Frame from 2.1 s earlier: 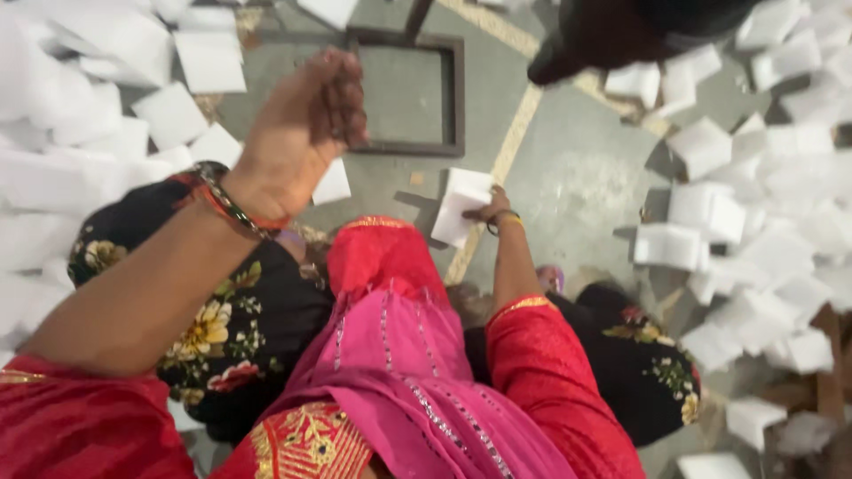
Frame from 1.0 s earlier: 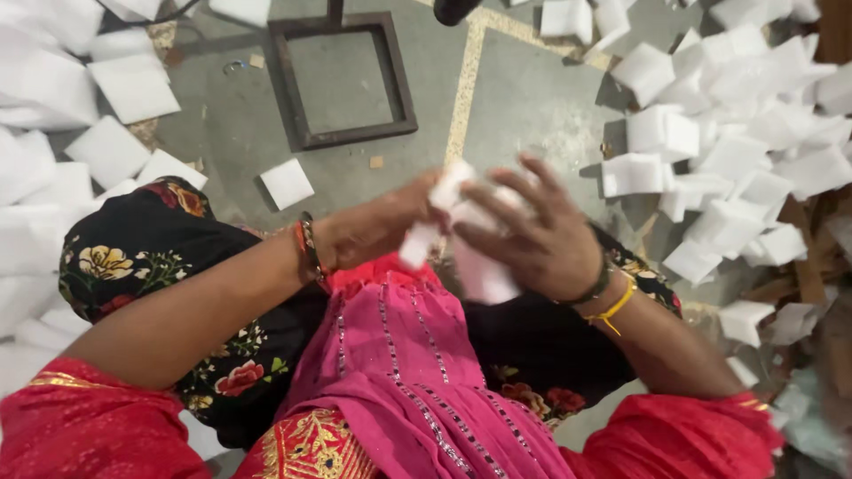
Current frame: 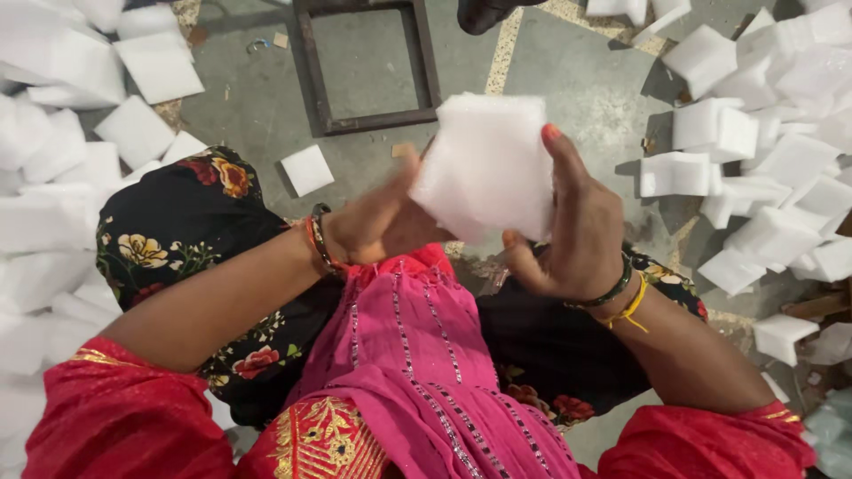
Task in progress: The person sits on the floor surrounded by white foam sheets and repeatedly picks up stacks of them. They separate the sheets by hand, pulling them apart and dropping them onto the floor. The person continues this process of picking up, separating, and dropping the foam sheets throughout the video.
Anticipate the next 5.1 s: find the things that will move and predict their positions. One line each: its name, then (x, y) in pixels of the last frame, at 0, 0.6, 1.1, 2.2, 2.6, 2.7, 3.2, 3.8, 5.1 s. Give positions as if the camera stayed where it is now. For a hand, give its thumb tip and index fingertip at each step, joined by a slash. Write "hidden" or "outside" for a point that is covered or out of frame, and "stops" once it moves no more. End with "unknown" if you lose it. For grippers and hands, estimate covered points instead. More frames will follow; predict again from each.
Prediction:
white foam corner piece: (485, 166) (502, 155) (502, 158) (491, 120) (465, 205) (464, 210) (473, 202) (464, 158) (474, 62)
left hand: (412, 163)/(474, 133) (419, 127)/(440, 64) (394, 126)/(452, 62) (376, 81)/(437, 40) (409, 275)/(395, 140) (415, 289)/(396, 152) (450, 281)/(418, 136) (441, 228)/(391, 81) (374, 9)/outside
right hand: (509, 222)/(562, 120) (482, 235)/(602, 131) (489, 224)/(593, 135) (509, 154)/(570, 70) (459, 264)/(545, 176) (457, 271)/(542, 187) (466, 257)/(551, 164) (471, 236)/(547, 126) unknown

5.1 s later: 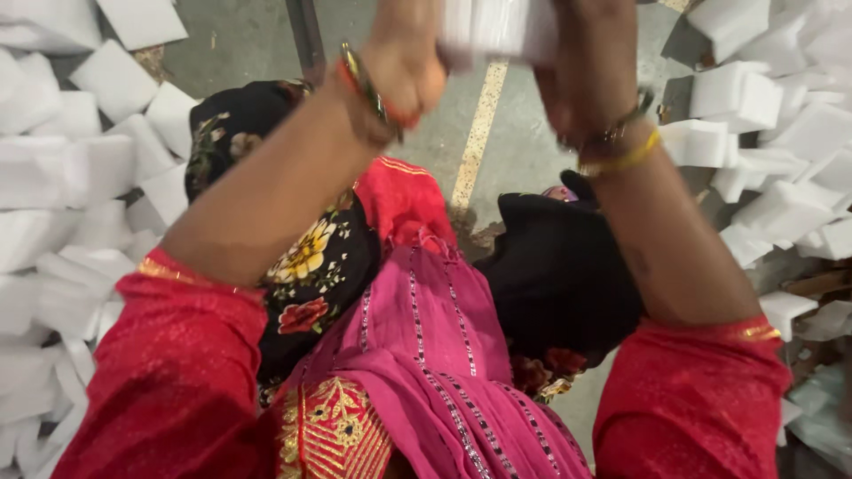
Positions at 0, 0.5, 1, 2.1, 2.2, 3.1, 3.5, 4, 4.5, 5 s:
white foam corner piece: (498, 27) (490, 149) (512, 176) (439, 183) (436, 179) hidden hidden hidden hidden hidden
left hand: outside (402, 189)/(447, 120) (457, 250)/(454, 174) (382, 164)/(426, 158) (387, 156)/(426, 164) (439, 260)/(455, 260) (54, 32)/(34, 13) (261, 119)/(210, 87) (294, 132)/(259, 100) (283, 124)/(246, 95)

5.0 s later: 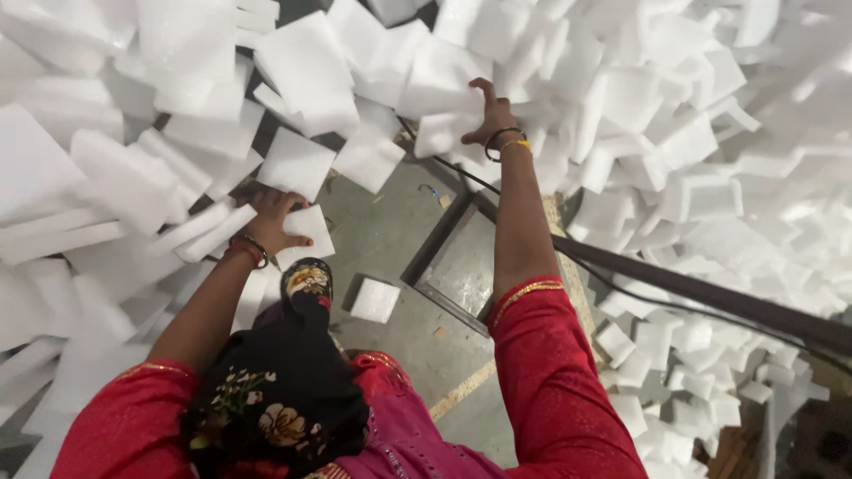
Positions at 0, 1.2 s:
flat white foam sheet: (446, 77) (463, 80)
right hand: (463, 143)/(472, 84) (465, 81)/(509, 93)

